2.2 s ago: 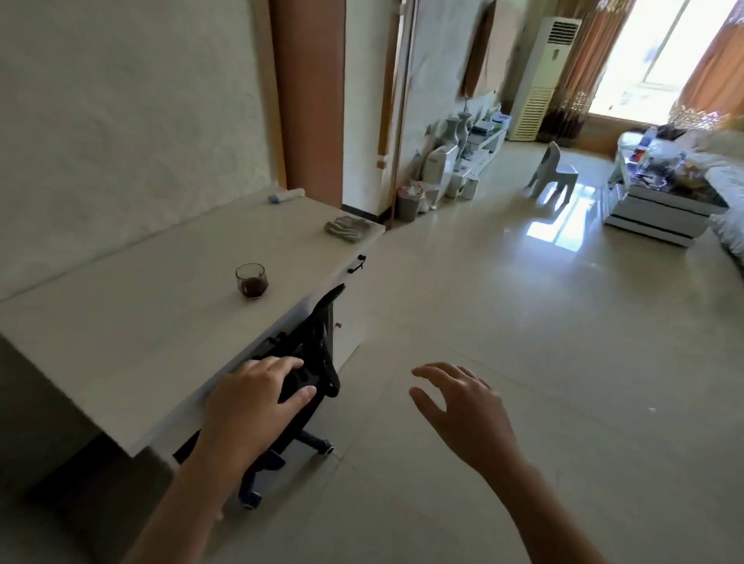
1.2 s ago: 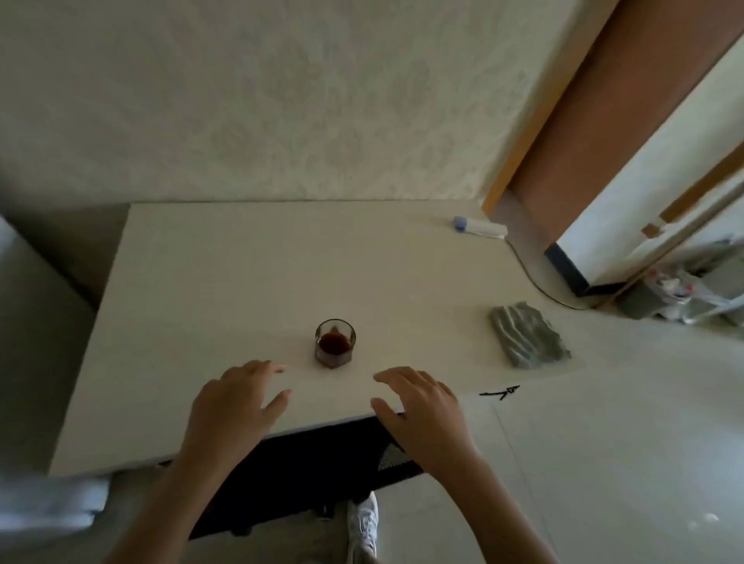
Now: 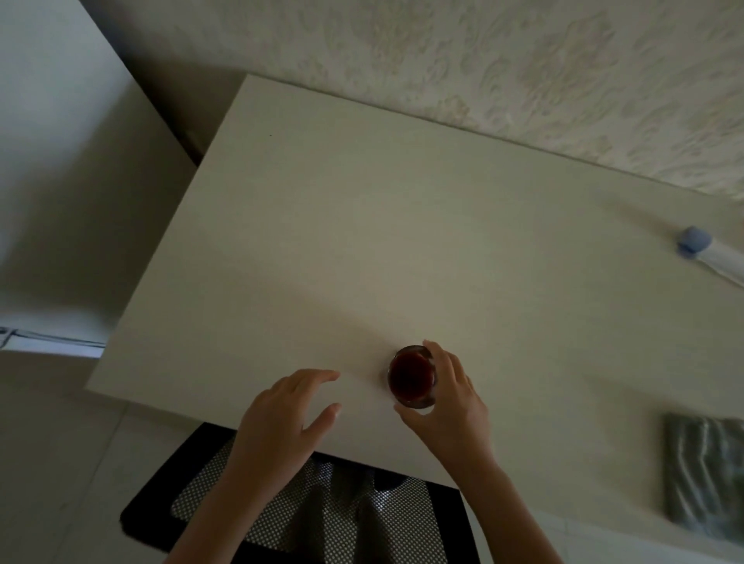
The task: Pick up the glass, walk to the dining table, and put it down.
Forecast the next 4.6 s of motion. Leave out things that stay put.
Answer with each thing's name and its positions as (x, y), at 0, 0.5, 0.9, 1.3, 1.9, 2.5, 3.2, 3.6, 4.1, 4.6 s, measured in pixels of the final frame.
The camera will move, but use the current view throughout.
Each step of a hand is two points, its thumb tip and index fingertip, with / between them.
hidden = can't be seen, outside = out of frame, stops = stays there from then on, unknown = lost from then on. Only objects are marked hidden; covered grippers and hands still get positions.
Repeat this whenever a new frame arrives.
glass of dark red drink: (413, 377) (376, 376) (288, 469) outside hidden hidden hidden hidden hidden hidden
left hand: (340, 403)/(338, 371) (288, 393)/(289, 359) (159, 497)/(152, 450) unknown
right hand: (393, 411)/(423, 345) (356, 414)/(382, 342) (276, 539)/(274, 416) outside unknown

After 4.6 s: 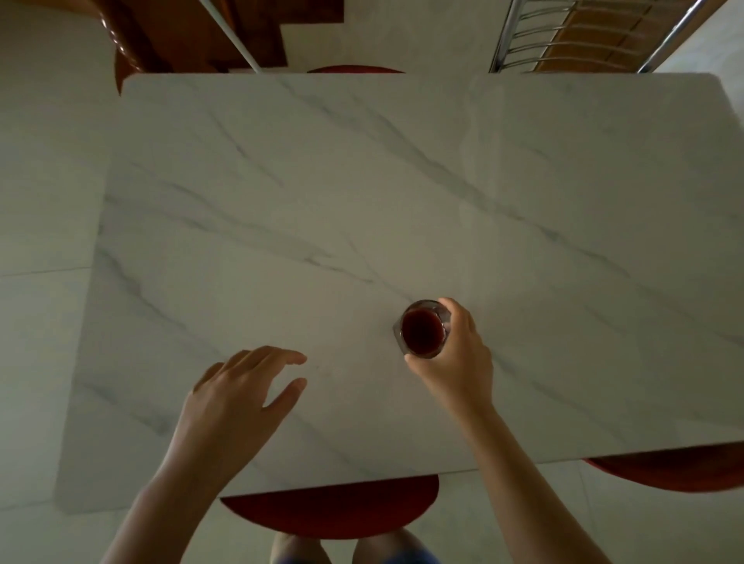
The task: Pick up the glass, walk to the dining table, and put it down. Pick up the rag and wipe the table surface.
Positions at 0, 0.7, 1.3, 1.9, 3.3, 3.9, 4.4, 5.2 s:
glass of dark red drink: (422, 329) (421, 333) (326, 452) outside hidden hidden hidden hidden
left hand: (304, 384)/(305, 362) (274, 418)/(275, 393) (119, 491)/(105, 448) outside unknown
right hand: (408, 354)/(440, 302) (404, 350)/(441, 294) (314, 383)/(337, 318) outside unknown

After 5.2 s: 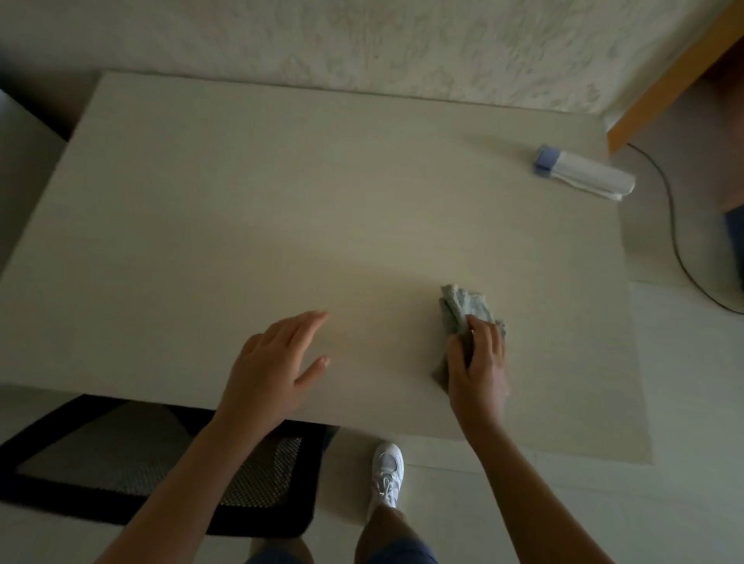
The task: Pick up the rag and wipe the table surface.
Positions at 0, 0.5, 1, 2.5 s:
grey-green rag: (468, 329) (322, 318) (212, 298) (512, 359)
left hand: (327, 359)/(324, 311) (210, 322)/(207, 283) (164, 300)/(167, 271) (239, 317)/(223, 295)
right hand: (459, 338)/(464, 319) (284, 323)/(303, 286) (171, 308)/(183, 277) (477, 348)/(498, 319)

